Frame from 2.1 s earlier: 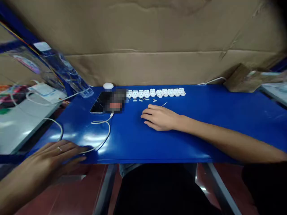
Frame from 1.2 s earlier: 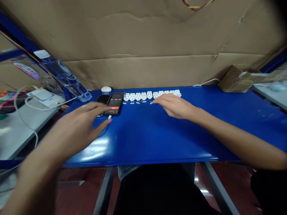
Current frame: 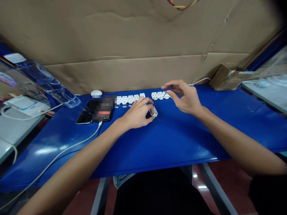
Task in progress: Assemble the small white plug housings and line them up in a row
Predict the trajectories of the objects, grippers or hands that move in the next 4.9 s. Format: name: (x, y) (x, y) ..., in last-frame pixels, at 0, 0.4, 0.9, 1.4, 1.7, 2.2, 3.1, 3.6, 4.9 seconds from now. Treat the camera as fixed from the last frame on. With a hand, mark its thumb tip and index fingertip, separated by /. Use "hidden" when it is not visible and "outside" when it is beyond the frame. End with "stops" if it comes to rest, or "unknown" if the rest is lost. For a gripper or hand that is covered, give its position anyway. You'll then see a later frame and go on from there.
small purple-handled screwdriver: (170, 90) (152, 99) (155, 101) (154, 101) (154, 101) (153, 101) stops
small white plug housing: (154, 112) (146, 117) stops
left hand: (154, 116)/(152, 115) (149, 122)/(148, 116) stops
right hand: (167, 93)/(164, 86) (151, 99)/(149, 85) (153, 104)/(151, 91) (152, 103)/(150, 92) (152, 102)/(150, 91) (149, 103)/(149, 92) (150, 100)/(144, 93) (151, 102)/(149, 90) (151, 105)/(146, 91)

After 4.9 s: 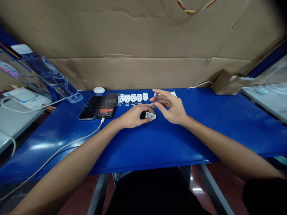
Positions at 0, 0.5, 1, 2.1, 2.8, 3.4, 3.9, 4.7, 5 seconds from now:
small purple-handled screwdriver: (156, 102) (156, 101) (156, 100) (158, 100) (159, 110) (158, 103) (162, 94) (157, 99) (156, 99)
right hand: (155, 104)/(150, 90) (157, 104)/(152, 93) (154, 106)/(152, 91) (157, 103)/(154, 90) (152, 112)/(155, 115) (154, 104)/(152, 106) (157, 91)/(154, 89) (152, 100)/(157, 95) (151, 102)/(156, 97)

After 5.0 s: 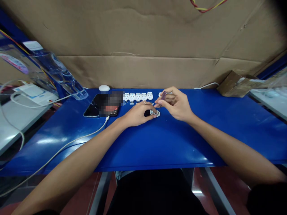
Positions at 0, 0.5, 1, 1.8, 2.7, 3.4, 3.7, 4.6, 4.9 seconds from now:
right hand: (157, 102)/(162, 97) (155, 106)/(159, 98) (157, 102)/(160, 93) (157, 100)/(156, 92) (159, 102)/(153, 90) (158, 102)/(155, 88) (158, 103)/(154, 92) (158, 103)/(156, 91) (161, 101)/(155, 91)

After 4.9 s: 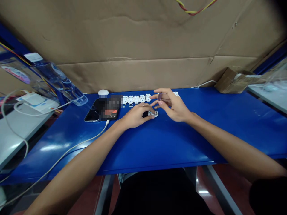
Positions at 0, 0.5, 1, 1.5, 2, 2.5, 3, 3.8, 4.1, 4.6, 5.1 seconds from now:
small purple-handled screwdriver: (159, 100) (160, 98) (161, 110) (161, 109) (164, 106) (166, 105) (166, 102) (164, 101) (162, 105) (164, 105) hidden
left hand: (154, 117)/(156, 115) (154, 117)/(156, 115) (154, 116)/(155, 116) (155, 117)/(155, 115) (154, 111)/(154, 112) (156, 111)/(153, 113) (154, 105)/(152, 108) (152, 107)/(151, 108) (152, 107)/(151, 108) (154, 114)/(153, 108) (153, 116)/(152, 111)
right hand: (159, 102)/(153, 92) (159, 102)/(154, 90) (156, 115)/(158, 115) (156, 111)/(156, 114) (157, 112)/(154, 112) (156, 112)/(156, 111) (158, 105)/(157, 105) (160, 103)/(154, 102) (153, 107)/(151, 109) (160, 105)/(157, 107) (160, 107)/(156, 110)

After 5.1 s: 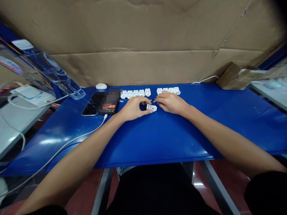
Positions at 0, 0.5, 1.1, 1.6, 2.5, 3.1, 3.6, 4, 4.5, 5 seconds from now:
small purple-handled screwdriver: hidden hidden hidden hidden hidden (166, 92) (162, 95) (162, 93) (162, 93) (160, 95)
small white plug housing: (152, 108) (152, 108) (156, 110) (153, 91) stops
small white plug housing: (160, 91) (160, 91) (160, 91) (161, 94) (162, 98) (159, 111) (153, 109) stops
left hand: (152, 111)/(152, 106) (152, 112)/(152, 106) (150, 105)/(139, 106) (160, 118)/(143, 116) (158, 117)/(143, 115) (157, 116)/(162, 111) (154, 112)/(156, 110) (154, 112)/(156, 111) (153, 112)/(156, 111) (156, 114)/(156, 112)
right hand: (160, 103)/(155, 105) (159, 101)/(153, 99) (156, 109)/(153, 110) (154, 90)/(153, 89) (164, 95)/(161, 96) (162, 95)/(161, 90) (160, 94)/(164, 89) (159, 92)/(163, 88) (159, 94)/(163, 89) (157, 95)/(155, 86)

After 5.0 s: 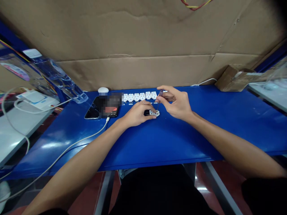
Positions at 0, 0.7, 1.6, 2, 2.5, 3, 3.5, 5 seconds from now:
small purple-handled screwdriver: (160, 98) (160, 97) (159, 97) (160, 97) (160, 97) (160, 97) (165, 93) hidden
right hand: (157, 98)/(155, 89) (159, 98)/(155, 87) (157, 101)/(155, 87) (158, 100)/(155, 87) (158, 100)/(156, 86) (157, 99)/(156, 84) (163, 96)/(159, 83) (165, 100)/(163, 102)

